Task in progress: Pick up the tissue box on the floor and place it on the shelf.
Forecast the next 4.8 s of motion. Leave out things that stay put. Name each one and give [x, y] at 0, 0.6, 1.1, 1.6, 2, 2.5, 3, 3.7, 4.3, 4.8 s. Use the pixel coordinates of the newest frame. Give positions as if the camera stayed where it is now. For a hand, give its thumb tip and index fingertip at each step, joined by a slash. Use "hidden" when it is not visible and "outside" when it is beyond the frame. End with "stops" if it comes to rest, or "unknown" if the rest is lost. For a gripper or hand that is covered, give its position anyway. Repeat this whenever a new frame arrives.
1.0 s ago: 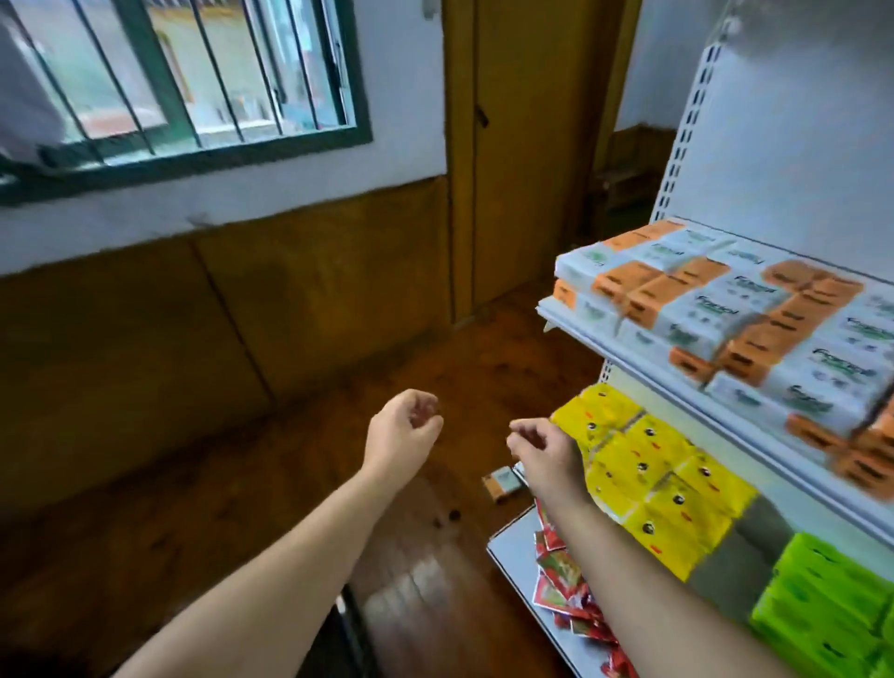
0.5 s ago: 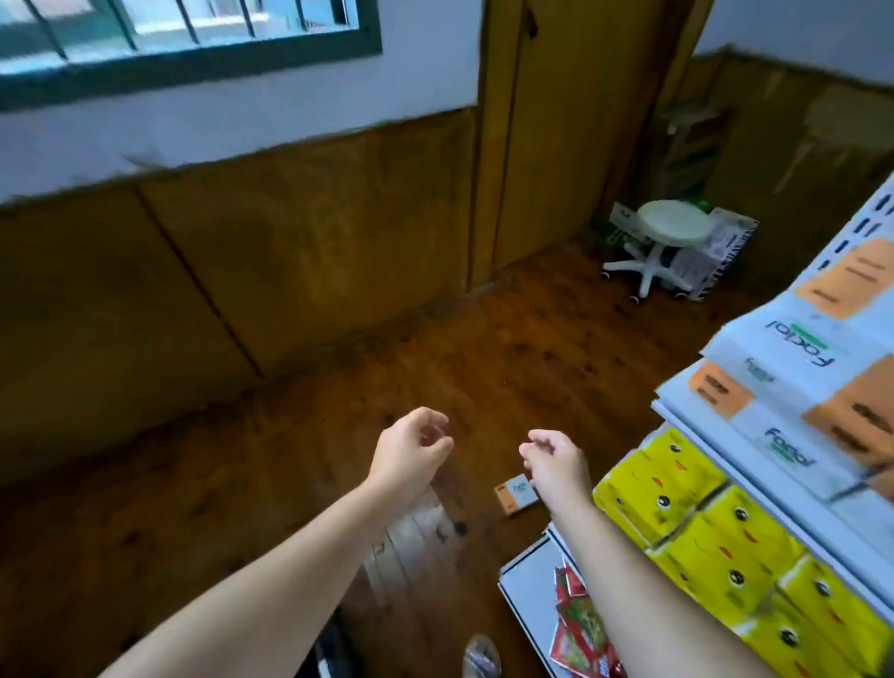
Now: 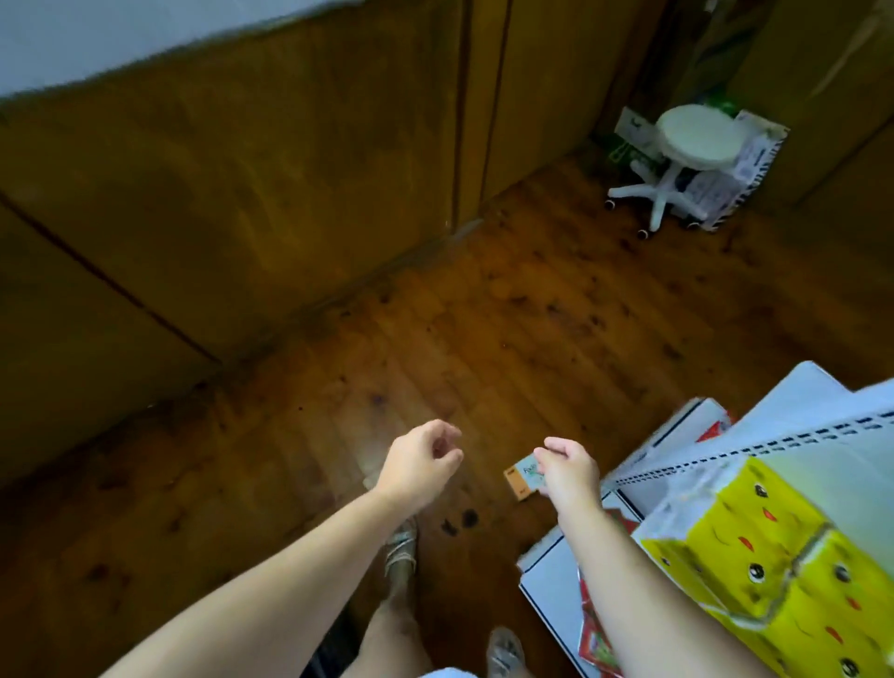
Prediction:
orange and white Facial tissue pack: [525, 477] [525, 477] [524, 477] [506, 432] [454, 366] [431, 394] outside hidden hidden hidden
left hand: [459, 444]/[460, 429] [483, 444]/[484, 443] [509, 483]/[510, 482] [491, 437]/[487, 427] [426, 372]/[421, 356] [374, 396]/[366, 358] outside unknown
right hand: [539, 450]/[542, 441] [527, 453]/[532, 450] [539, 472]/[545, 466] [524, 440]/[526, 425] [478, 370]/[477, 354] [481, 392]/[488, 368] outside/[815, 641] unknown

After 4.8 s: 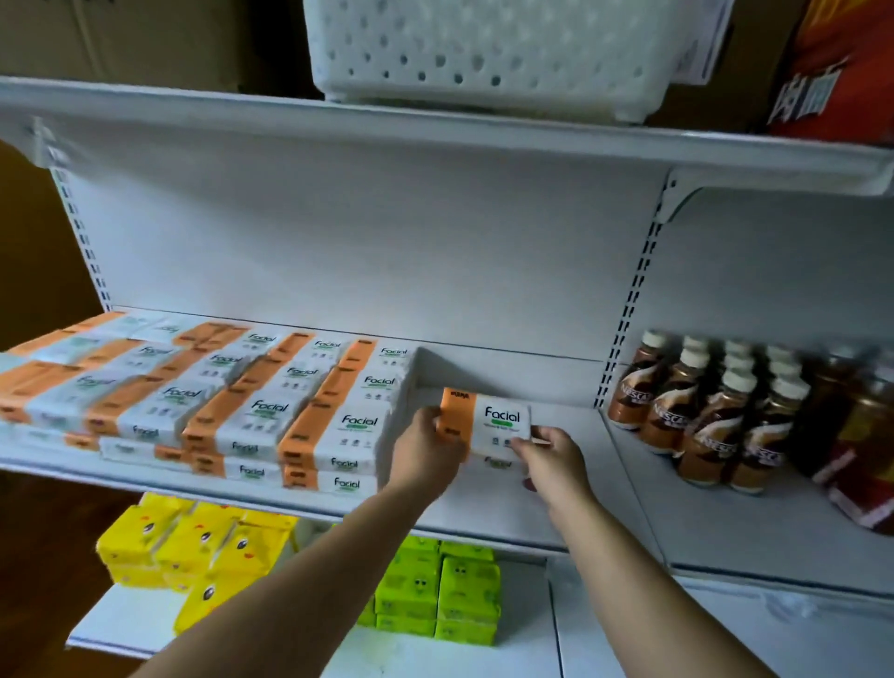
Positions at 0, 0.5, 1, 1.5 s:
orange and white Facial tissue pack: [485, 428] [470, 409] [453, 389] [444, 385]
left hand: [460, 444]/[445, 412] [453, 423]/[441, 403] [456, 407]/[444, 401] [457, 412]/[447, 398]
right hand: [509, 438]/[518, 430] [485, 432]/[490, 426] [471, 408]/[489, 423] [471, 413]/[475, 421]

